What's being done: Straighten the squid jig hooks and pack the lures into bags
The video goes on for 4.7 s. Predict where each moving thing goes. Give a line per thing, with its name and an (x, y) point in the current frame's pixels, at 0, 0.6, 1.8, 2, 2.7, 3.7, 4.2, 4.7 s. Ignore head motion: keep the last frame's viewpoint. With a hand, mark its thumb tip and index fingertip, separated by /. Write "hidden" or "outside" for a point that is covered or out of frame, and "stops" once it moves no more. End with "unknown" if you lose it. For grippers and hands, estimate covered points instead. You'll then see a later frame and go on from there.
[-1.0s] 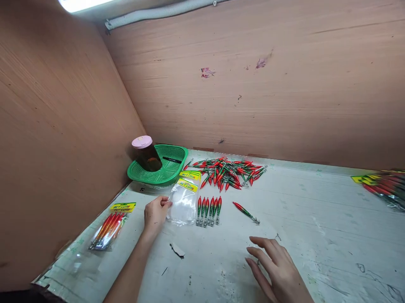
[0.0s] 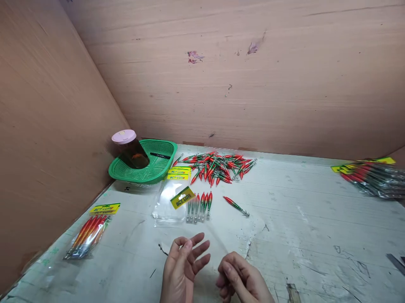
clear plastic bag with yellow header: (197, 226) (183, 233) (199, 243) (197, 242) (188, 242) (181, 251) (167, 249) (189, 251)
red and green squid jig: (235, 205) (238, 209) (203, 244) (199, 243) (189, 238) (178, 257) (158, 257) (182, 252)
left hand: (197, 240)/(190, 240) (192, 238)/(185, 228) (195, 237)/(211, 225) (199, 238)/(212, 230) (184, 231)/(199, 225) (175, 241)/(174, 225) (156, 241)/(155, 225) (178, 229)/(191, 221)
right hand: (225, 261)/(218, 278) (248, 219)/(246, 220) (232, 267)/(220, 250) (225, 270)/(211, 256) (206, 262)/(199, 255) (235, 235)/(228, 229) (218, 218)/(217, 219) unknown

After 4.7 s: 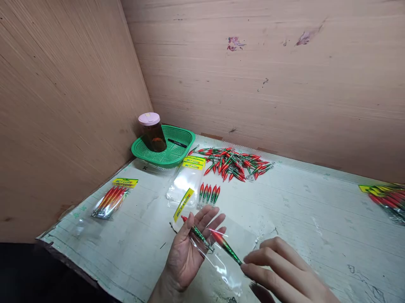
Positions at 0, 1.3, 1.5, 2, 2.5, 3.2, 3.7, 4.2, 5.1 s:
clear plastic bag with yellow header: (202, 233) (190, 235) (191, 233) (204, 234) (203, 234) (202, 237) (187, 235) (202, 233) (181, 236)
red and green squid jig: (197, 232) (182, 237) (183, 234) (198, 235) (198, 233) (197, 241) (182, 239) (197, 237) (176, 241)
red and green squid jig: hidden (186, 233) (187, 231) (203, 231) (203, 230) (202, 236) (186, 234) (201, 232) (180, 236)
red and green squid jig: (216, 195) (218, 195) (235, 207) (221, 234) (214, 233) (206, 231) (190, 230) (205, 227) (183, 230)
red and green squid jig: (213, 194) (213, 194) (213, 194) (213, 194) (213, 194) (213, 194) (222, 196) (237, 259) (186, 225)
left hand: (194, 212)/(208, 207) (176, 220)/(187, 209) (181, 219)/(190, 207) (200, 218)/(208, 211) (199, 217)/(209, 210) (199, 224)/(207, 217) (185, 223)/(192, 214) (201, 221)/(207, 215) (181, 225)/(185, 215)

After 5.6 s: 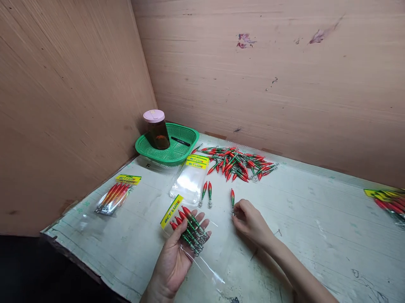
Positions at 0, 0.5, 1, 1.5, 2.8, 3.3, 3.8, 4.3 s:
clear plastic bag with yellow header: (190, 232) (205, 233) (212, 236) (226, 234) (238, 232) (238, 234) (237, 235) (241, 236)
red and green squid jig: (184, 237) (198, 237) (203, 242) (215, 242) (227, 234) (226, 236) stops
red and green squid jig: (188, 231) (202, 232) (208, 237) (219, 238) (231, 234) (231, 236) stops
red and green squid jig: (191, 226) (205, 227) (212, 232) (224, 235) (236, 235) (235, 236) (235, 237) (237, 239)
red and green squid jig: (194, 221) (210, 223) (217, 229) (230, 230) (242, 234) (242, 236) (241, 237) (245, 241)
red and green squid jig: (233, 200) (231, 212) (229, 234) (235, 228) (246, 235) (246, 236) (245, 237) (248, 242)
left hand: (188, 222)/(192, 213) (202, 221)/(208, 214) (209, 224)/(216, 218) (227, 230)/(231, 228) (238, 263)/(217, 231) (238, 266)/(213, 230) (237, 269)/(211, 232) (225, 277)/(231, 282)

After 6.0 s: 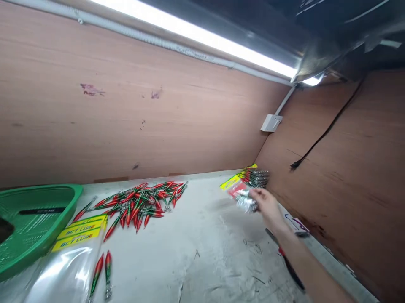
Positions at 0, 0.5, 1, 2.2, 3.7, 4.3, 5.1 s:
clear plastic bag with yellow header: (240, 192) (251, 174) stops
red and green squid jig: hidden hidden hidden (121, 205) (112, 204) (105, 229) (150, 301)
red and green squid jig: hidden hidden hidden (148, 194) (173, 209) (168, 230) (165, 292)
right hand: (246, 190)/(245, 192) (251, 166)/(253, 162) (181, 206)/(181, 201) (139, 194)/(141, 187) (181, 202)/(178, 200) (173, 218)/(173, 212) (163, 270)/(167, 270)

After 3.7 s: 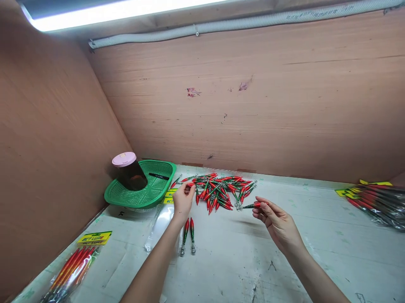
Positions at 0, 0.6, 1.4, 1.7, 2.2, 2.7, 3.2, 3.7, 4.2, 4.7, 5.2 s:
red and green squid jig: (195, 183) (193, 201) (234, 280) (234, 282) (234, 285) (235, 285) (234, 284) (229, 283) (230, 278) (231, 279) (233, 280)
red and green squid jig: (251, 206) (246, 225) (247, 283) (248, 285) (245, 289) (248, 286) (248, 284) (263, 261) (250, 283) stops
left hand: (194, 184)/(191, 182) (195, 193)/(196, 193) (236, 268)/(240, 257) (238, 270)/(239, 261) (240, 274)/(238, 266) (241, 273)/(239, 266) (240, 272)/(240, 266) (235, 265)/(237, 256) (235, 264)/(236, 251) (236, 265)/(235, 252) (240, 272)/(236, 257)
right hand: (261, 202)/(255, 198) (253, 216)/(249, 209) (246, 262)/(246, 263) (247, 265)/(247, 266) (245, 268)/(245, 270) (247, 265)/(247, 268) (248, 263)/(250, 264) (265, 247)/(269, 250) (250, 264)/(252, 267) (247, 263)/(252, 268) (248, 262)/(255, 267)

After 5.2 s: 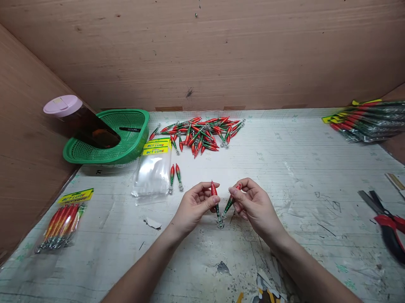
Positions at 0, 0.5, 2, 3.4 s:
red and green squid jig: (216, 204) (215, 204) (216, 203) (187, 169)
red and green squid jig: (230, 202) (234, 205) (231, 215) (236, 201)
left hand: (223, 198)/(220, 187) (220, 195)/(218, 186) (219, 198)/(217, 185) (195, 172)/(195, 161)
right hand: (231, 188)/(238, 191) (230, 187)/(238, 192) (222, 195)/(234, 198) (238, 181)/(244, 187)

